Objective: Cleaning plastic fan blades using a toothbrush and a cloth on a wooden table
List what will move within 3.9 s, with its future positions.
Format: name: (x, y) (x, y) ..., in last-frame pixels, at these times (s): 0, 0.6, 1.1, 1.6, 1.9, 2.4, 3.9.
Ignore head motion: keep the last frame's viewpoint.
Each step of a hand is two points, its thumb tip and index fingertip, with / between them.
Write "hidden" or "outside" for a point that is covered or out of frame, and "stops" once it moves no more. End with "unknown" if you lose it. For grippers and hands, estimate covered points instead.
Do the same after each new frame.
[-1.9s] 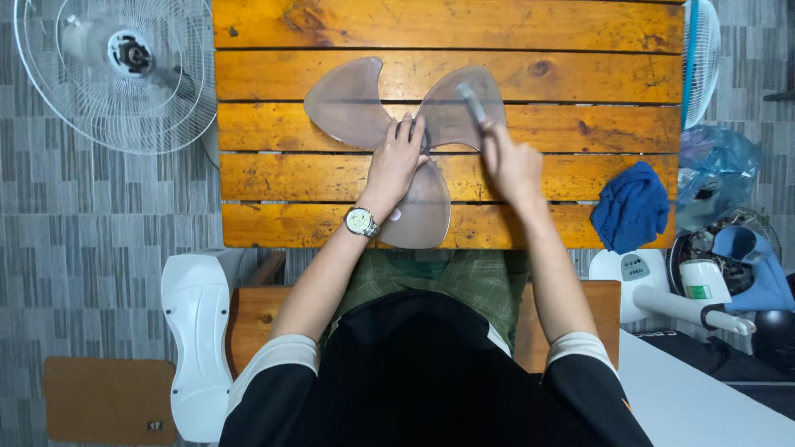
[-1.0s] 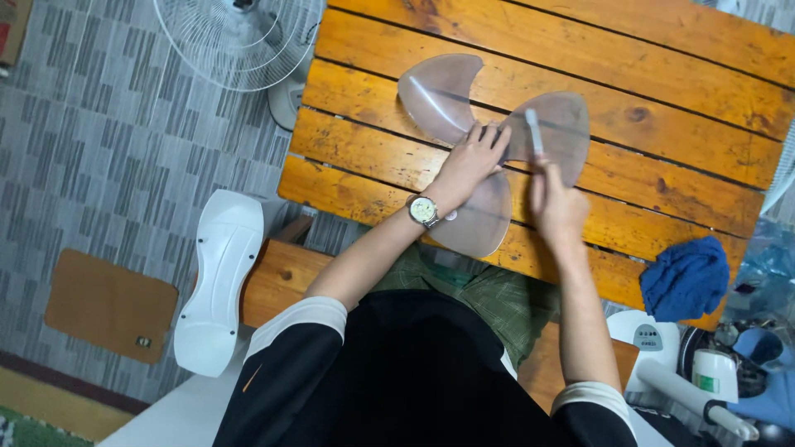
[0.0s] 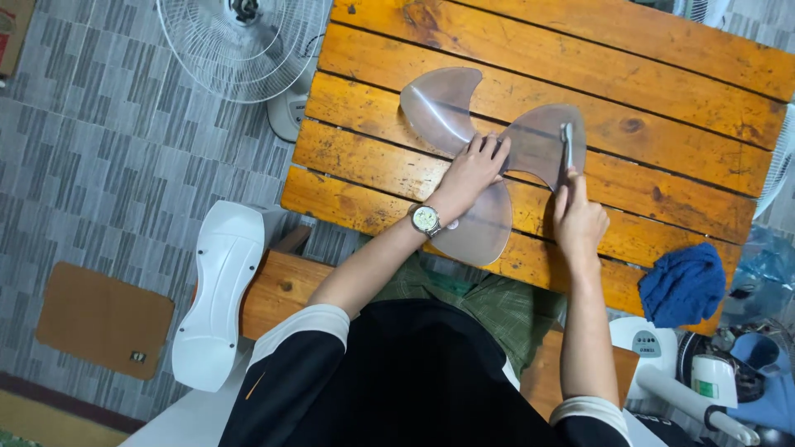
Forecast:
toothbrush: (569, 159) (567, 155) (576, 152) (572, 164) (576, 159) (582, 149) (569, 173)
left hand: (497, 179)/(506, 137) (496, 180)/(504, 138) (494, 181)/(502, 138) (494, 183)/(503, 137) (494, 181)/(502, 136) (494, 182)/(504, 138) (509, 151)/(518, 135)
right hand: (564, 191)/(570, 180) (561, 185)/(565, 174) (568, 178)/(572, 167) (564, 191)/(568, 180) (567, 187)/(572, 178) (574, 177)/(578, 167) (570, 190)/(573, 180)

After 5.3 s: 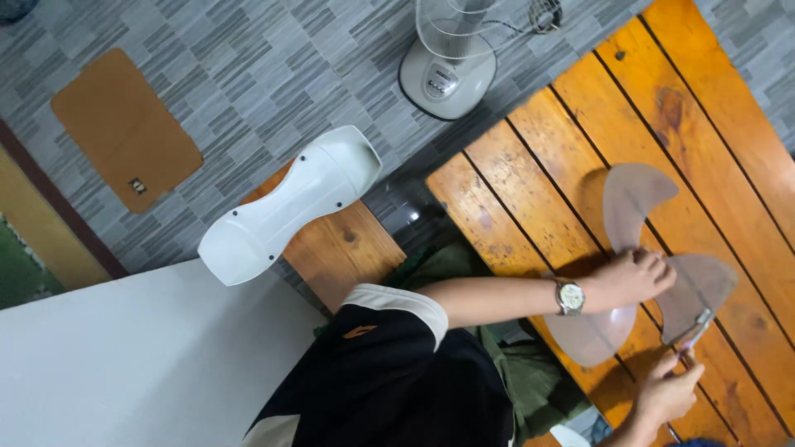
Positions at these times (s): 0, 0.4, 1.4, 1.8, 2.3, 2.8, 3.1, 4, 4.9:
translucent three-blade fan propeller: (646, 273) (634, 281) (675, 274) (657, 266) (658, 272) (655, 263) (643, 251) (643, 253) (650, 254)
toothbrush: (689, 340) (689, 353) (730, 343) (738, 334) (704, 333) (716, 340) (716, 310) (708, 322) (709, 317)
left hand: (632, 277)/(672, 266) (629, 283)/(660, 279) (664, 292)/(703, 264) (648, 283)/(685, 254) (647, 287)/(679, 260) (646, 281)/(678, 257) (636, 276)/(666, 250) (632, 275)/(670, 250) (639, 279)/(675, 252)
right hand: (678, 351)/(686, 356) (675, 363)/(682, 363) (702, 359)/(709, 348) (717, 345)/(724, 335) (688, 340)/(698, 328) (718, 355)/(661, 349) (685, 328)/(700, 316) (678, 335)/(689, 332) (681, 333)/(694, 328)

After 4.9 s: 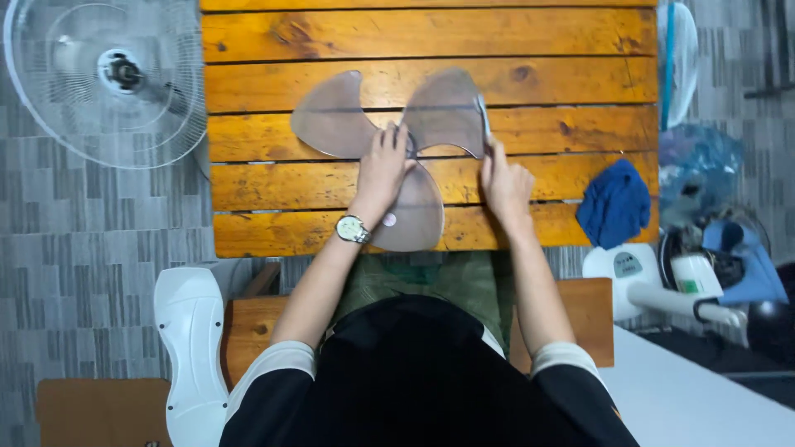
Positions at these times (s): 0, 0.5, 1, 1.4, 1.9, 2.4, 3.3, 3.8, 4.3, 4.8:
toothbrush: (487, 129) (474, 136) (446, 142) (457, 127) (438, 132) (439, 165) (436, 148) (446, 158) (467, 139) (443, 153)
right hand: (487, 159)/(491, 145) (466, 165)/(465, 148) (450, 171)/(449, 157) (465, 159)/(462, 134) (450, 158)/(445, 130) (456, 194)/(446, 169) (454, 178)/(441, 152) (466, 188)/(455, 162) (482, 169)/(473, 144) (456, 183)/(446, 158)

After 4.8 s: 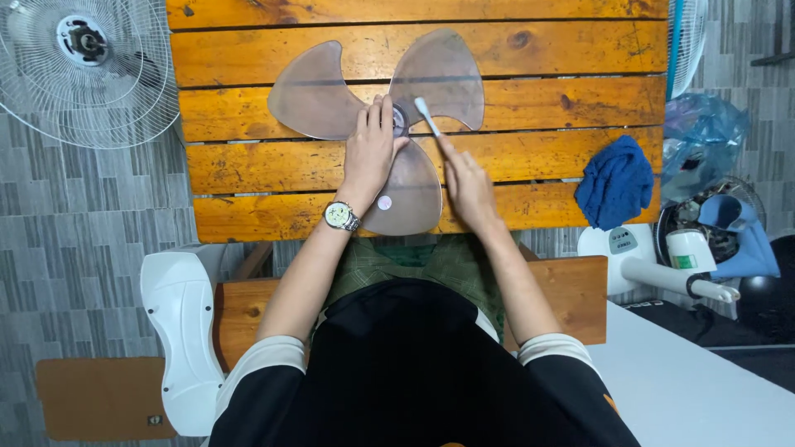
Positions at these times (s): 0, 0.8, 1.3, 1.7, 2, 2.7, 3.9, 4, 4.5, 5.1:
toothbrush: (435, 130) (437, 134) (430, 146) (443, 136) (432, 147) (451, 109) (455, 123) (480, 117) (454, 124) (483, 115)
right hand: (449, 164)/(439, 136) (455, 164)/(445, 138) (445, 174)/(437, 150) (459, 164)/(452, 139) (449, 176)/(441, 152) (468, 142)/(457, 116) (473, 152)/(462, 127) (490, 149)/(481, 123) (470, 155)/(462, 129) (489, 145)/(486, 123)

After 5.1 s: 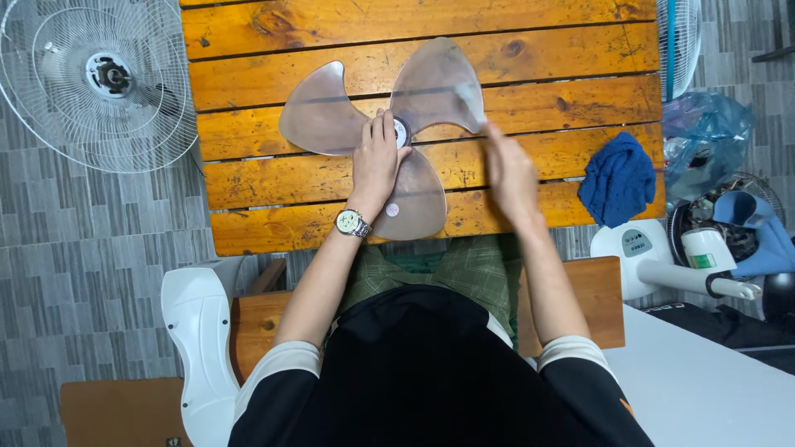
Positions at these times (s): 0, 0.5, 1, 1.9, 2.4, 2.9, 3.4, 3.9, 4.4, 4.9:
toothbrush: (479, 119) (506, 102) (429, 118) (419, 124) (420, 122) (422, 124) (428, 123) (538, 100) (482, 96) (448, 108)
left hand: (410, 151)/(387, 110) (410, 149)/(389, 109) (410, 149)/(389, 110) (413, 142)/(395, 112) (414, 130)/(402, 122) stops
right hand: (488, 148)/(483, 126) (514, 127)/(507, 106) (447, 143)/(433, 123) (437, 151)/(424, 129) (439, 150)/(426, 125) (436, 152)/(426, 126) (442, 154)/(433, 128) (543, 134)/(541, 105) (493, 127)/(480, 100) (463, 135)/(450, 111)

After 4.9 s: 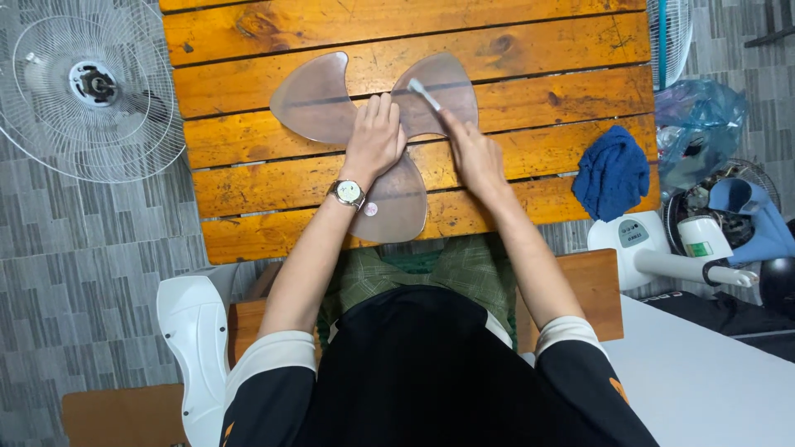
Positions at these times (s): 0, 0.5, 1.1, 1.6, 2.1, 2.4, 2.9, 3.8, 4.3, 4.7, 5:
toothbrush: (437, 107) (447, 97) (478, 69) (481, 66) (476, 71) (456, 76) (487, 61) (478, 92) (506, 131) (517, 132) (513, 137)
left hand: (402, 128)/(392, 119) (402, 129)/(393, 121) (396, 128)/(392, 124) (401, 129)/(393, 122) (395, 127)/(391, 124) (395, 127)/(392, 123) (395, 128)/(392, 124) (403, 124)/(393, 119) (380, 157)/(390, 118) (387, 156)/(388, 111) (394, 151)/(385, 110)
right hand: (453, 134)/(439, 110) (462, 128)/(449, 107) (487, 90)/(483, 70) (494, 98)/(484, 72) (485, 86)/(478, 76) (471, 106)/(461, 80) (496, 84)/(491, 65) (493, 120)/(482, 94) (520, 158)/(513, 133) (529, 164)/(525, 139) (527, 169)/(522, 144)

